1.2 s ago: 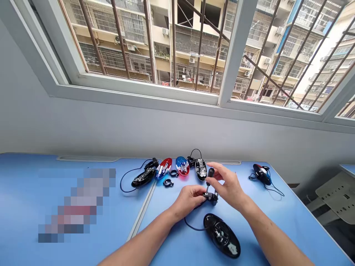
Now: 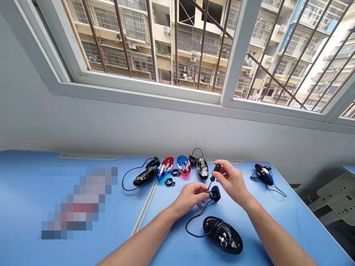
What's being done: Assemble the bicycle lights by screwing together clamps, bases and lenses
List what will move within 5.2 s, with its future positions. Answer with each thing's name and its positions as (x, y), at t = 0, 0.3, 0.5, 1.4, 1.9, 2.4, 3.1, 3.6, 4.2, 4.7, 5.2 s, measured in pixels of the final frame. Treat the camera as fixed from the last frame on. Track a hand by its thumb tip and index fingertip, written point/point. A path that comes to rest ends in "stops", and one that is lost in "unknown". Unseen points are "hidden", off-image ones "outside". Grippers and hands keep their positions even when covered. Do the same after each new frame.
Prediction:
black-handled screwdriver: (214, 176) (213, 178) (212, 178) (217, 177) (214, 178) (212, 181) (211, 180) (244, 171) (258, 191) (258, 195) (252, 198)
black wired switch with clamp: (214, 194) (214, 194) (214, 193) (212, 195) (212, 195) (212, 197) (211, 198) (214, 192) (214, 192) (212, 187) (162, 210)
left hand: (211, 196)/(210, 194) (210, 199)/(210, 194) (211, 197)/(209, 194) (210, 197)/(210, 192) (208, 198)/(209, 192) (207, 199)/(210, 195) (208, 200)/(209, 197) (212, 195)/(210, 194) (212, 199)/(221, 188) (213, 192)/(220, 191) (172, 209)/(172, 197)
right hand: (214, 173)/(213, 165) (213, 174)/(211, 168) (212, 176)/(208, 170) (216, 177)/(210, 170) (214, 179)/(208, 172) (212, 180)/(207, 176) (210, 182)/(211, 179) (249, 167)/(251, 163) (264, 184)/(262, 182) (264, 189)/(262, 186) (256, 190)/(256, 187)

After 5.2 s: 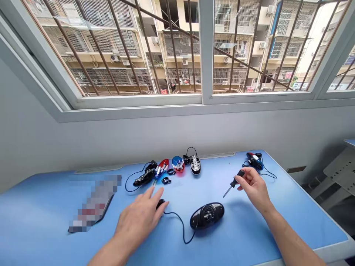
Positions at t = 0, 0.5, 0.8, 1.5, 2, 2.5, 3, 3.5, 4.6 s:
black-handled screwdriver: (234, 183) (233, 182) (230, 175) (221, 169) (220, 170) (214, 181) (192, 174) stops
black oval bicycle light: (207, 216) (209, 216) (199, 194) (198, 190) (198, 190) (198, 191) (194, 193) stops
black ring clamp: (208, 214) (210, 214) (199, 190) (198, 185) (198, 185) (197, 185) (192, 187) stops
left hand: (165, 201)/(166, 192) (205, 229)/(214, 202) (200, 202)/(201, 193) (199, 197)/(200, 182) (198, 197)/(200, 183) (199, 189)/(202, 188) stops
right hand: (236, 175)/(239, 173) (234, 176)/(238, 174) (232, 167)/(236, 167) (226, 162)/(228, 165) (225, 163)/(228, 164) (219, 178)/(221, 172) (193, 176)/(190, 171) stops

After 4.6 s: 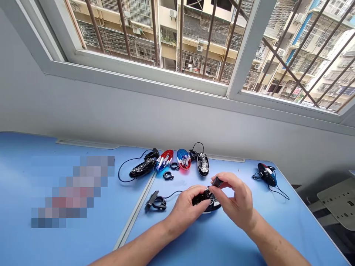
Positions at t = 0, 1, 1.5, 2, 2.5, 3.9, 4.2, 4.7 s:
left hand: (209, 200)/(215, 198) (209, 201)/(213, 202) (210, 203)/(213, 204) (211, 206)/(214, 207) stops
right hand: (215, 187)/(217, 179) (218, 184)/(218, 179) (218, 186)/(214, 177) (220, 188)/(214, 178) (222, 188)/(213, 178) (218, 190)/(214, 179) (222, 190)/(215, 179) (221, 191)/(215, 180)

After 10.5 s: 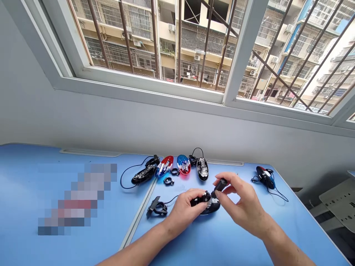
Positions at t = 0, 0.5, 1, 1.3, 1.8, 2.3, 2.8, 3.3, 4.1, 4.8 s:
black-handled screwdriver: (219, 188) (223, 204) (221, 222) (221, 222) (234, 208) (233, 208) (236, 205) (242, 200) hidden hidden
black oval bicycle light: (206, 205) (198, 194) (202, 195) (204, 194) (203, 191) (200, 190) (199, 190) (197, 197) (193, 207) (183, 248)
black ring clamp: (204, 198) (207, 199) (211, 210) (211, 210) (211, 210) (211, 210) (211, 210) (211, 210) (209, 214) (209, 210)
left hand: (207, 204)/(212, 203) (199, 195)/(208, 193) (205, 203)/(212, 203) (204, 200)/(211, 201) (200, 197)/(208, 193) (195, 196)/(203, 184) (196, 196)/(201, 181) (193, 204)/(200, 190) (190, 217)/(195, 207) (177, 264)/(194, 227)
right hand: (220, 192)/(214, 179) (219, 194)/(216, 188) (215, 212)/(212, 205) (215, 212)/(213, 206) (228, 197)/(221, 191) (223, 201)/(221, 192) (227, 195)/(223, 188) (231, 189)/(232, 189) (223, 217)/(205, 213) (214, 209)/(209, 210)

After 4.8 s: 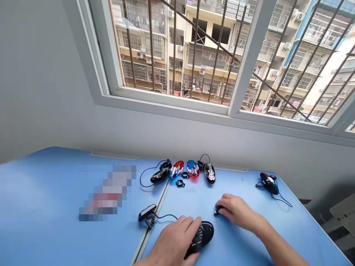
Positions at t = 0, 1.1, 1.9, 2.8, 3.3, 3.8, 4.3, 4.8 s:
black ring clamp: (217, 210) (198, 202) (175, 193) stops
small metal screw: hidden hidden hidden hidden (213, 205) (178, 188) hidden hidden
left hand: (191, 254)/(204, 223) (200, 254)/(206, 226) (205, 238)/(202, 232) unknown
right hand: (222, 209)/(217, 210) (198, 209)/(201, 206) (179, 196)/(178, 197) (231, 213)/(225, 217) (218, 204)/(215, 208) (180, 189)/(178, 193) (178, 190)/(177, 195) (177, 190)/(177, 194)

